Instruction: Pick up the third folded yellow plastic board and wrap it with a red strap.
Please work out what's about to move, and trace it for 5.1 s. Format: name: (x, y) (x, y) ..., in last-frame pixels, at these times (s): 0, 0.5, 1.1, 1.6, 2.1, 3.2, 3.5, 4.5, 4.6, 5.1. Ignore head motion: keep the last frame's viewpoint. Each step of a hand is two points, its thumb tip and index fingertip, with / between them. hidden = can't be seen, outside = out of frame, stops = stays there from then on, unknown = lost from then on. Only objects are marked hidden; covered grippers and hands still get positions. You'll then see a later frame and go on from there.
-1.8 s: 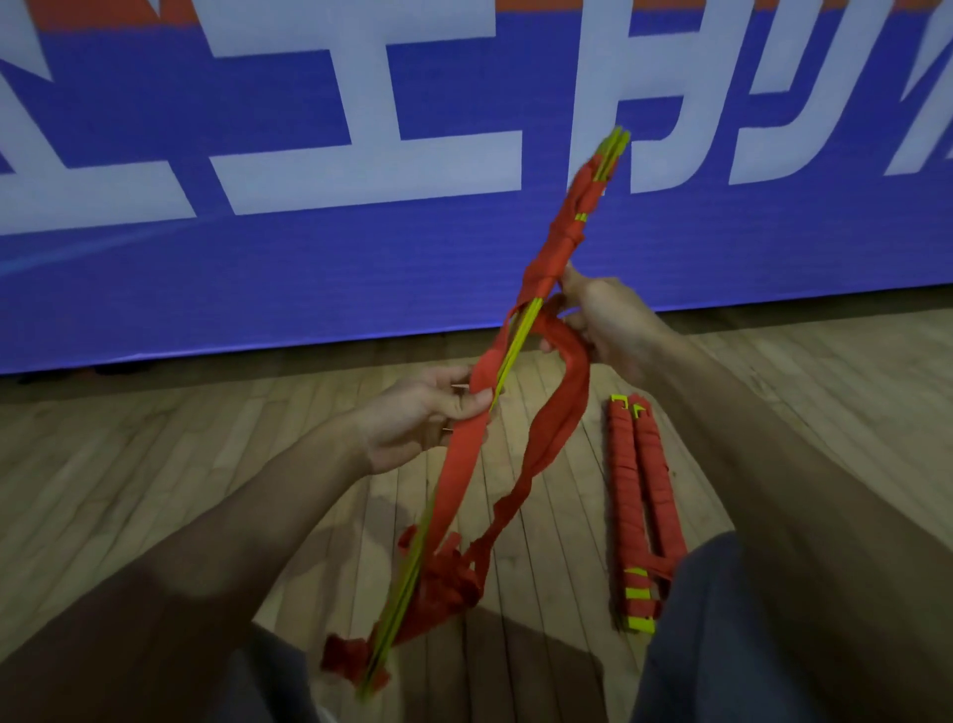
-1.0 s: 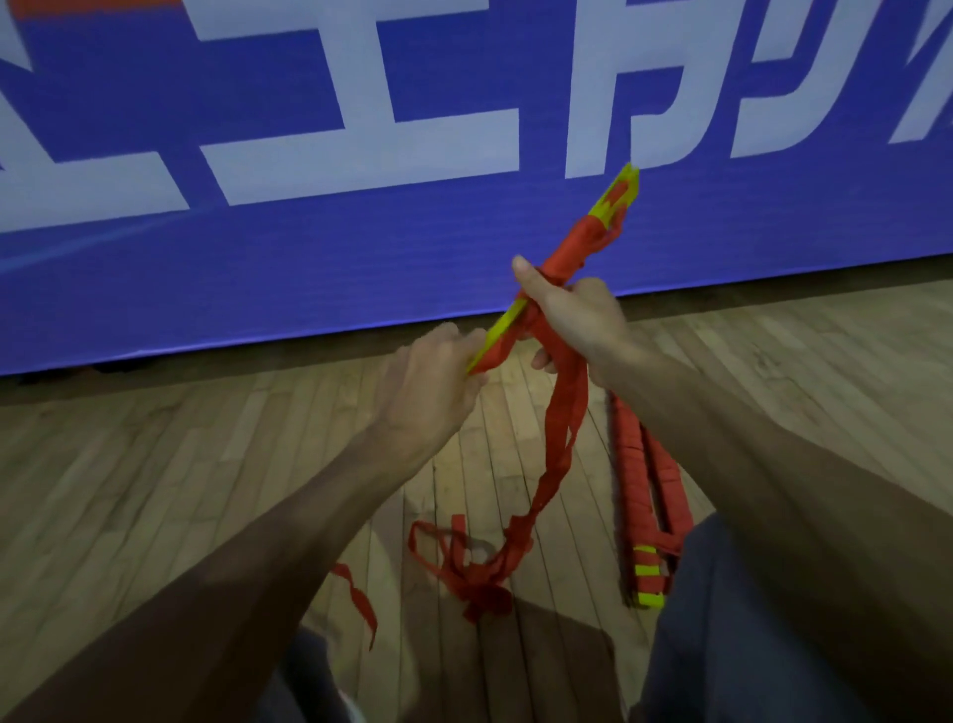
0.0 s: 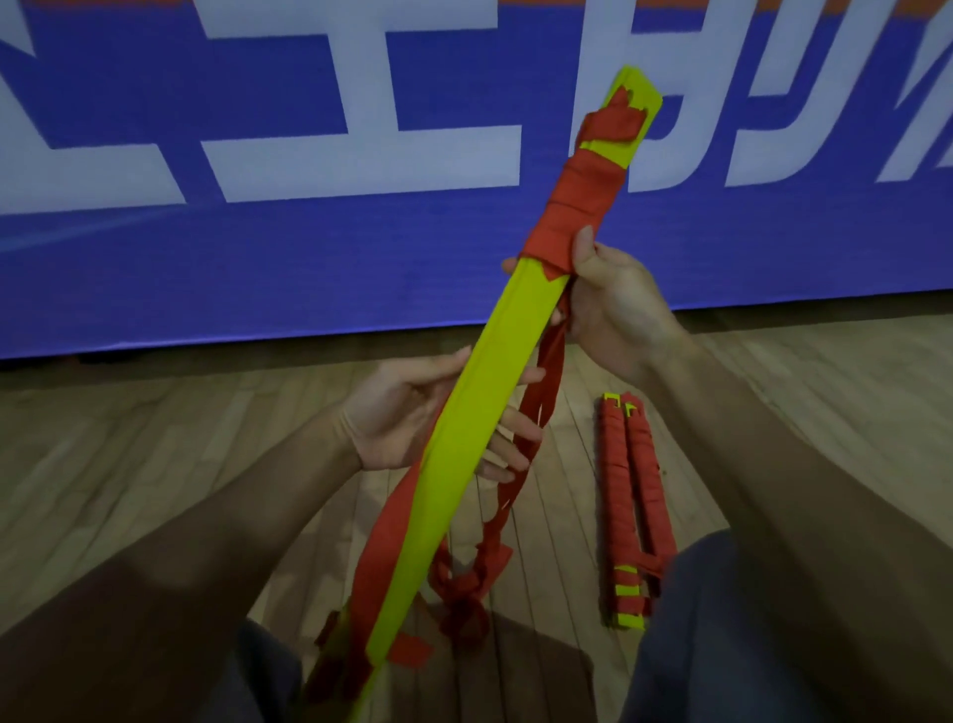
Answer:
folded yellow plastic board with red strap: (506, 343) (487, 366) (502, 340) (499, 328) (501, 334) (515, 318) (516, 325) (475, 352) (481, 354) (508, 357)
left hand: (483, 356)/(545, 386) (498, 350)/(517, 372) (511, 384)/(485, 362) (480, 335)/(541, 367) (504, 347)/(523, 363) (509, 346)/(497, 353) (488, 340)/(528, 342) (493, 369)/(470, 355) (498, 374)/(473, 359) (502, 360)/(511, 344)
right hand: (574, 228)/(517, 263) (562, 248)/(545, 302) (523, 293)/(516, 329) (550, 241)/(529, 279) (549, 241)/(541, 308) (533, 277)/(528, 300) (559, 244)/(539, 267) (493, 325)/(490, 354) (490, 314)/(492, 353) (541, 294)/(526, 319)

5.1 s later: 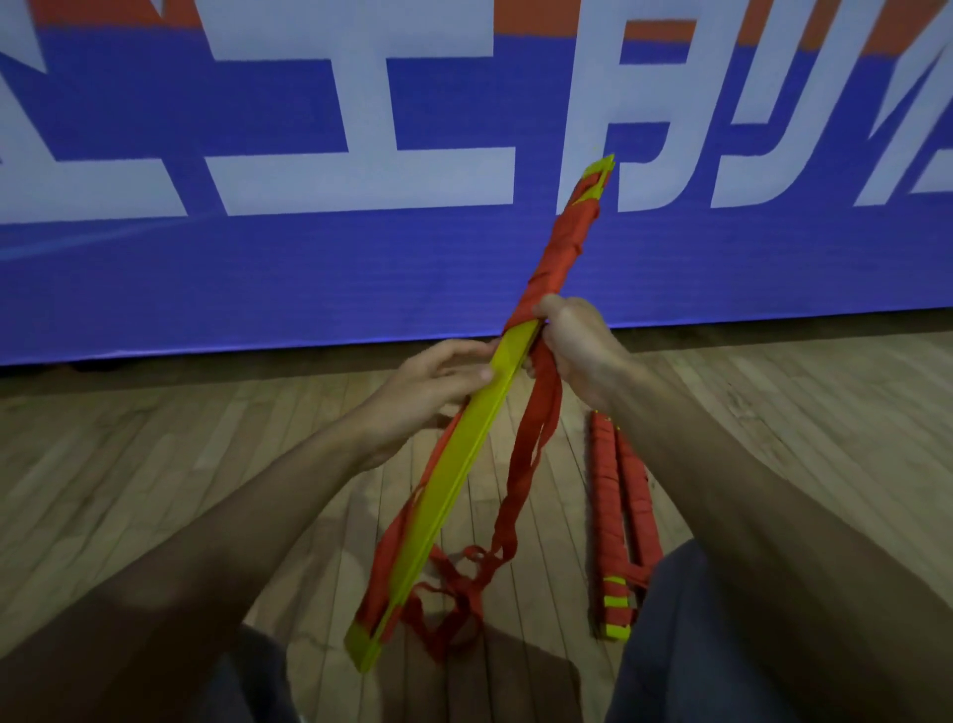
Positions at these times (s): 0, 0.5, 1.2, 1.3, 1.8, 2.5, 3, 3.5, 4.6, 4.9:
folded yellow plastic board with red strap: (499, 370) (476, 360) (505, 383) (508, 387) (506, 346) (489, 342) (497, 337) (487, 327) (478, 342) (484, 310)
left hand: (493, 373)/(502, 357) (464, 382)/(489, 376) (492, 404)/(507, 389) (485, 386)/(506, 373) (489, 388)/(491, 388) (490, 423)/(497, 389) (484, 392)/(485, 386) (455, 366)/(473, 391) (463, 356)/(478, 376) (454, 362)/(474, 374)
right hand: (531, 310)/(517, 334) (518, 296)/(508, 336) (507, 320)/(519, 361) (516, 313)/(522, 347) (539, 278)/(495, 294) (519, 283)/(504, 355) (505, 309)/(499, 337) (502, 277)/(475, 298) (481, 308)/(478, 338) (494, 295)/(480, 313)

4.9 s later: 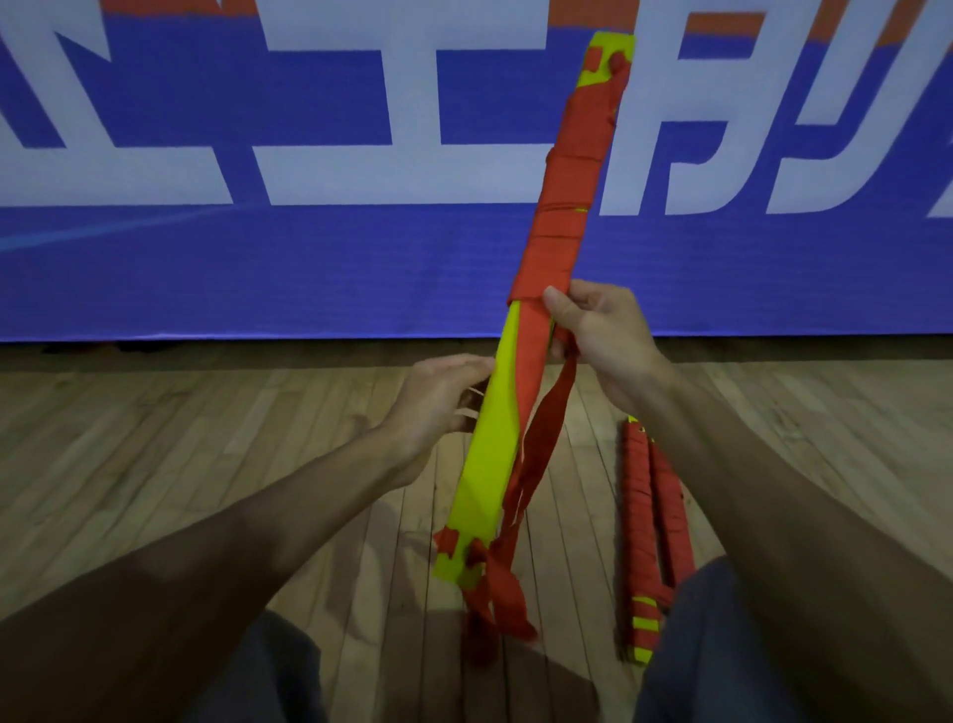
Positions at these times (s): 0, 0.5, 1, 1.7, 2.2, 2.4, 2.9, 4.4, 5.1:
folded yellow plastic board with red strap: (532, 306) (532, 310) (519, 316) (543, 306) (525, 314) (510, 343) (517, 357) (523, 314) (559, 274)
left hand: (497, 358)/(517, 372) (512, 406)/(555, 403) (514, 405)/(518, 384) (504, 360)/(527, 381) (508, 361)/(548, 385) (505, 368)/(536, 395) (526, 394)/(509, 400) (518, 403)/(521, 386) (518, 347)/(554, 402)
right hand: (543, 290)/(527, 308) (543, 279)/(526, 311) (522, 316)/(516, 349) (540, 312)/(539, 291) (526, 299)/(516, 298) (522, 310)/(517, 343) (512, 347)/(511, 379) (520, 294)/(530, 355) (556, 287)/(544, 308)

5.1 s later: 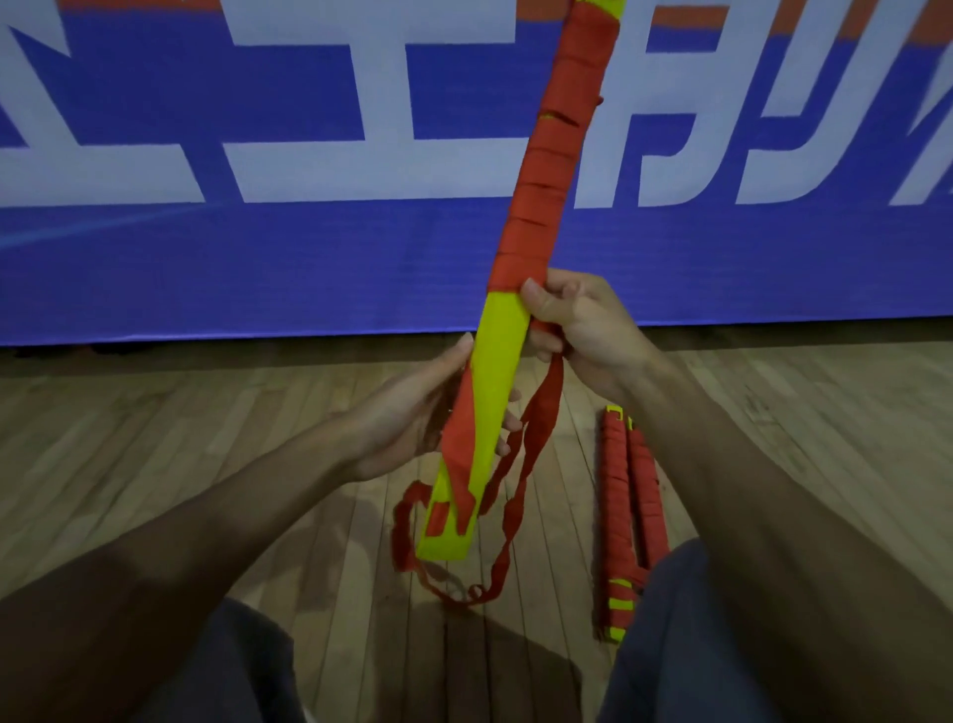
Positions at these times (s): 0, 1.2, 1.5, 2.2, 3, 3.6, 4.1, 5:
folded yellow plastic board with red strap: (518, 271) (519, 271) (506, 284) (494, 301) (508, 285) (490, 284) (499, 313) (511, 269)
left hand: (478, 343)/(518, 395) (474, 396)/(446, 385) (479, 364)/(496, 379) (466, 417)/(491, 384) (478, 357)/(492, 362) (473, 376)/(505, 370) (471, 388)/(470, 356) (441, 348)/(507, 371)
right hand: (516, 284)/(505, 305) (489, 334)/(478, 345) (503, 301)/(496, 318) (492, 312)/(475, 336) (505, 308)/(505, 311) (489, 298)/(474, 286) (501, 269)/(484, 345) (506, 298)/(487, 309)

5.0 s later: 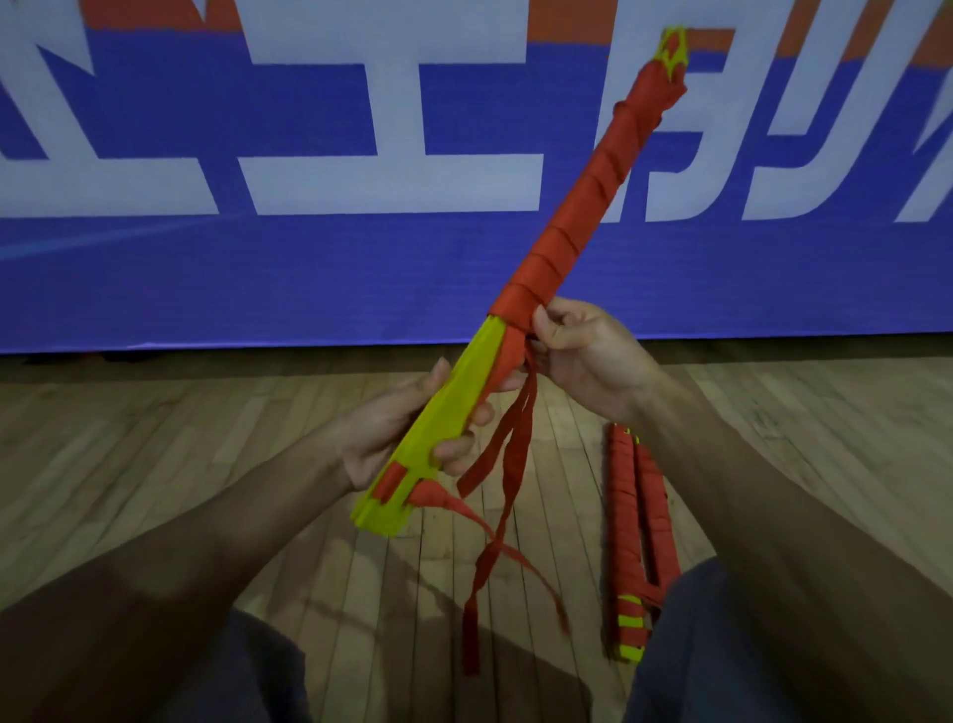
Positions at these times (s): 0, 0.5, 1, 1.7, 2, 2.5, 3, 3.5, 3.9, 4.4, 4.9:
folded yellow plastic board with red strap: (529, 286) (506, 323) (515, 335) (499, 307) (485, 304) (531, 310) (503, 286) (487, 290) (520, 279) (518, 264) (483, 294)
left hand: (462, 364)/(524, 386) (489, 417)/(498, 414) (510, 391)/(522, 399) (507, 432)/(521, 407) (506, 435)/(505, 405) (508, 379)/(506, 380) (472, 379)/(528, 395) (488, 393)/(502, 388) (501, 397)/(495, 358) (472, 405)/(498, 401) (453, 427)/(463, 413)
right hand: (523, 314)/(504, 324) (521, 297)/(499, 366) (503, 345)/(514, 367) (500, 331)/(512, 369) (483, 326)/(495, 375) (519, 321)/(519, 349) (508, 322)/(501, 348) (497, 303)/(499, 366) (480, 338)/(496, 368) (509, 343)/(512, 359) (489, 342)/(516, 377)

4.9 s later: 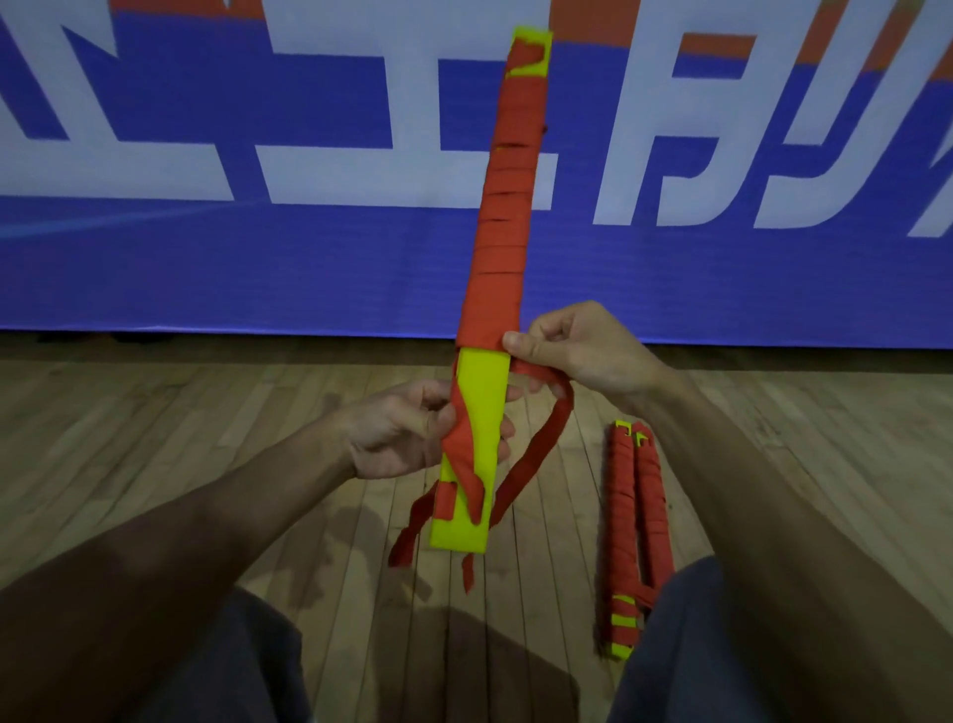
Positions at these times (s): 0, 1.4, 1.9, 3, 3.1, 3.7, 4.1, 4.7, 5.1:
folded yellow plastic board with red strap: (494, 291) (440, 344) (427, 357) (430, 335) (431, 337) (442, 362) (449, 344) (425, 368) (442, 359)
left hand: (458, 421)/(469, 407) (404, 298)/(463, 299) (423, 320)/(426, 325) (437, 309)/(449, 310) (447, 316)/(450, 314) (438, 324)/(454, 344) (451, 340)/(464, 322) (428, 339)/(414, 319) (426, 338)/(417, 315)
right hand: (498, 339)/(523, 373) (457, 429)/(466, 440) (463, 415)/(465, 433) (453, 451)/(465, 444) (461, 440)/(466, 440) (441, 457)/(454, 457) (475, 450)/(456, 444) (423, 461)/(461, 443) (446, 422)/(445, 419)

